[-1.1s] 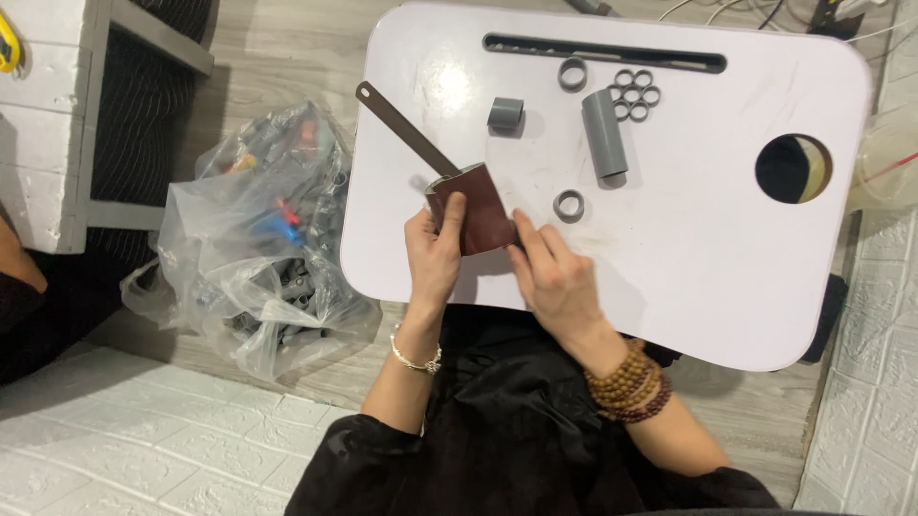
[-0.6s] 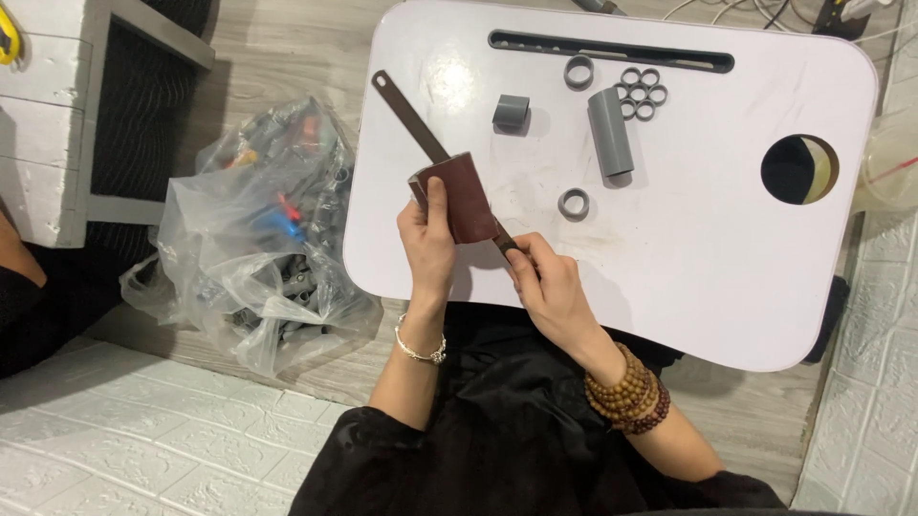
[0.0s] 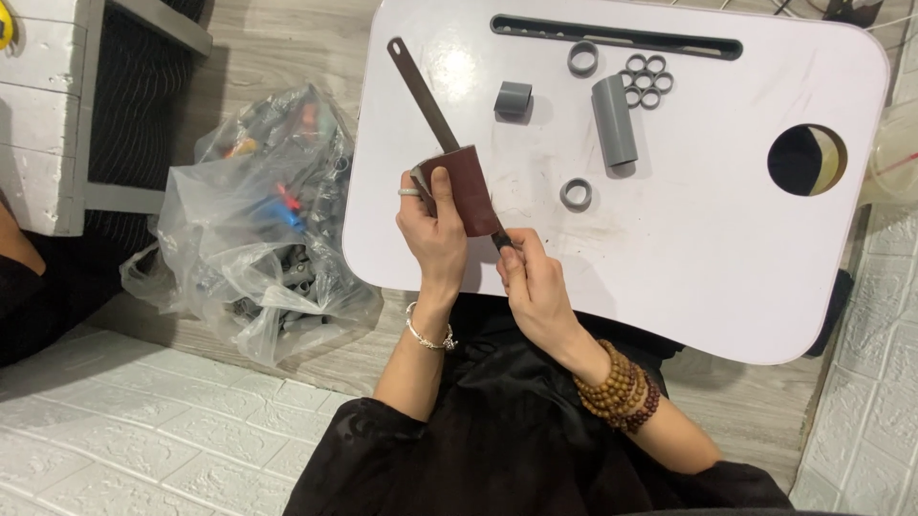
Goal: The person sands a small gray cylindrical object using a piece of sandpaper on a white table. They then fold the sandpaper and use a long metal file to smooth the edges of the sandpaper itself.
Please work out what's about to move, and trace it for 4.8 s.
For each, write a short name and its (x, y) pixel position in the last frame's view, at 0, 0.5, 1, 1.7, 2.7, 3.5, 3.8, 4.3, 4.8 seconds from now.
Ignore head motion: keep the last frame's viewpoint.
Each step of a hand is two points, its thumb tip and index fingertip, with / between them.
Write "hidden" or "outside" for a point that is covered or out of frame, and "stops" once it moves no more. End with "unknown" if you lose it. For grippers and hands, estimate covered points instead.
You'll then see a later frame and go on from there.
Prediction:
left hand: (437, 172)/(452, 186) (435, 168)/(449, 181) (441, 155)/(459, 175) (429, 167)/(434, 167) (440, 170)/(445, 178) (415, 170)/(437, 187) (425, 171)/(443, 189) (417, 169)/(437, 179) (434, 179)/(449, 195)

